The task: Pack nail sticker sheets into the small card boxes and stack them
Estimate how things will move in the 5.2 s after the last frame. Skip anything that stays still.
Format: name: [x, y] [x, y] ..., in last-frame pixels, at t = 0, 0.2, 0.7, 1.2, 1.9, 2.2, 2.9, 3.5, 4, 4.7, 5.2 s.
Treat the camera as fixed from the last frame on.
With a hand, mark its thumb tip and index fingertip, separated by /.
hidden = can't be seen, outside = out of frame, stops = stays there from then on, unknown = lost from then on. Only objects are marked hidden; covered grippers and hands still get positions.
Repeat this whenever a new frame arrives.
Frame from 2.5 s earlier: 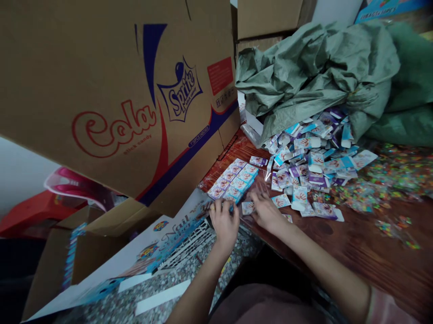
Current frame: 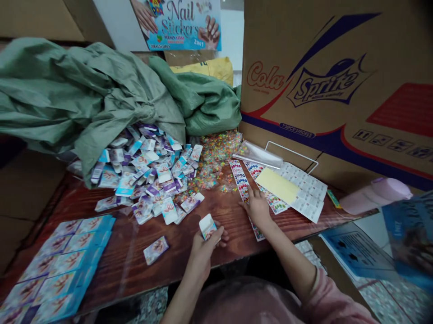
small blue and white card box: [208, 228] [210, 226] [221, 212] [217, 206] [212, 216] [212, 220] [213, 221] [215, 223] [211, 221] [217, 229] [213, 230]
colourful nail sticker strip: [245, 193] [244, 191] [248, 205] [242, 230] [225, 243] [224, 240] [230, 233] [230, 234] [228, 234] [218, 226] [210, 221]
left hand: [225, 227]/[219, 225] [227, 225]/[221, 224] [237, 214]/[230, 212] [237, 211]/[228, 206] [230, 222]/[222, 218] [230, 226]/[221, 222] [233, 228]/[224, 224] [235, 233]/[225, 228] [232, 228]/[222, 224] [229, 234]/[223, 228] [217, 227]/[218, 228]
right hand: [243, 200]/[249, 186] [247, 197]/[248, 187] [249, 208]/[248, 195] [238, 219]/[236, 194] [233, 221]/[229, 208] [240, 209]/[233, 201] [243, 214]/[235, 206] [243, 214]/[237, 208] [236, 228]/[228, 220] [233, 223]/[227, 221] [229, 198]/[228, 198]

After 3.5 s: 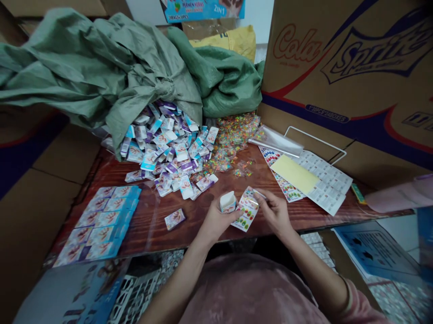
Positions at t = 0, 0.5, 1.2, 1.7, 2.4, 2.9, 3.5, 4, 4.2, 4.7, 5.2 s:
small blue and white card box: [228, 202] [224, 199] [229, 209] [225, 208] [224, 207] [225, 208] [227, 216] [221, 217] [220, 215] [225, 216] [188, 225]
colourful nail sticker strip: [246, 210] [243, 209] [236, 202] [229, 197] hidden hidden hidden hidden hidden hidden hidden
small clear packet of colourful candy: hidden hidden [242, 171] [242, 174] [229, 194] hidden hidden hidden hidden hidden hidden
left hand: [248, 212]/[238, 207] [245, 208]/[235, 203] [240, 213]/[235, 208] [230, 206]/[230, 207] [231, 205]/[228, 207] [233, 209]/[228, 209] [226, 203]/[232, 210] [220, 203]/[221, 209] [222, 207]/[224, 208] [225, 208]/[227, 208] [184, 221]/[185, 223]
right hand: [256, 196]/[250, 191] [249, 208]/[241, 200] [245, 203]/[239, 202] [243, 181]/[241, 181] [233, 196]/[230, 198] [233, 205]/[224, 206] [230, 210]/[224, 205] [224, 214]/[222, 210] [223, 208]/[223, 204] [228, 208]/[225, 207] [194, 231]/[192, 212]

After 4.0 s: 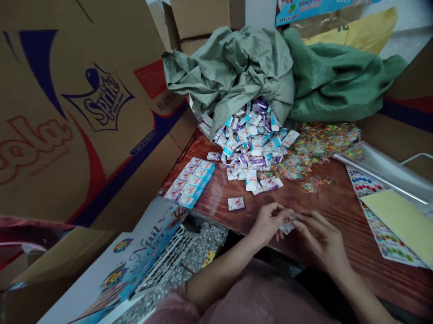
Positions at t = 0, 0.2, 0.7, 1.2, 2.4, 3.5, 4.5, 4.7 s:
small blue and white card box: [288, 224] [288, 221] [294, 225] [255, 214] [194, 203] [194, 200] [201, 207] [201, 200]
left hand: [291, 209]/[288, 216] [294, 215]/[291, 216] [299, 218]/[296, 218] [256, 209]/[252, 211] [186, 211]/[188, 213] stops
right hand: [294, 222]/[291, 217] [295, 216]/[293, 212] [302, 219]/[297, 216] [258, 222]/[259, 204] [201, 207]/[190, 201] [199, 205]/[193, 199] [211, 205]/[189, 209] [204, 206]/[195, 195]

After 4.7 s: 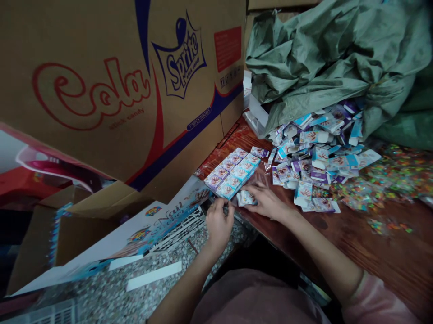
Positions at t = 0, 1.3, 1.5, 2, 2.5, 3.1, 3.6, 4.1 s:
small blue and white card box: [245, 197] [240, 197] [235, 195] [232, 195] [221, 189] hidden hidden hidden
clear plastic bag of stacked card boxes: [232, 174] [232, 174] [232, 174] [232, 174] [232, 174] [229, 173] [250, 193] [432, 312]
left hand: [229, 204]/[230, 205] [228, 202]/[229, 203] [226, 202]/[227, 203] [226, 203]/[227, 204] [226, 204]/[227, 205] [226, 195]/[215, 192] [229, 209]/[213, 197] [354, 284]/[356, 286]
right hand: [247, 205]/[240, 190] [236, 204]/[237, 197] [235, 201]/[233, 195] [234, 202]/[230, 193] [230, 193]/[231, 189] [259, 171]/[257, 159] [300, 179]/[291, 173] outside

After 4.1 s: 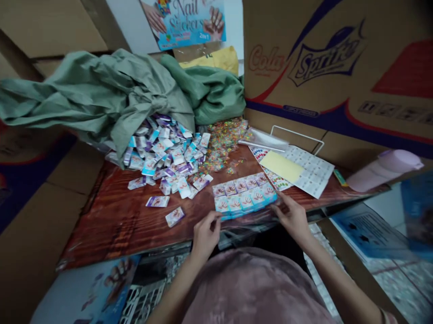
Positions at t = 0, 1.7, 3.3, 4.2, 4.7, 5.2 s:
clear plastic bag of stacked card boxes: [245, 196] [252, 189] [247, 188] stops
right hand: [273, 205]/[273, 192] [283, 202]/[278, 189] [249, 228]/[250, 229] [232, 232]/[232, 236] unknown

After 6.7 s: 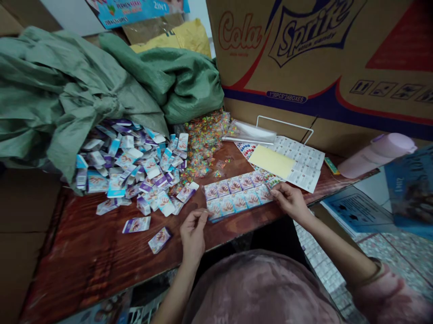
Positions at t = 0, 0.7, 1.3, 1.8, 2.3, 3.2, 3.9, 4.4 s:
left hand: [206, 212]/[208, 216] [208, 199]/[208, 206] [209, 198]/[208, 204] [206, 202]/[205, 191] [270, 196]/[266, 190] [304, 175]/[305, 176] [292, 173]/[289, 163] [293, 173]/[291, 163]
right hand: [271, 191]/[272, 196] [268, 181]/[269, 189] [268, 184]/[263, 186] [267, 186]/[262, 182] [303, 183]/[299, 175] [298, 166]/[298, 160] [297, 165]/[293, 163] [298, 165]/[292, 166]

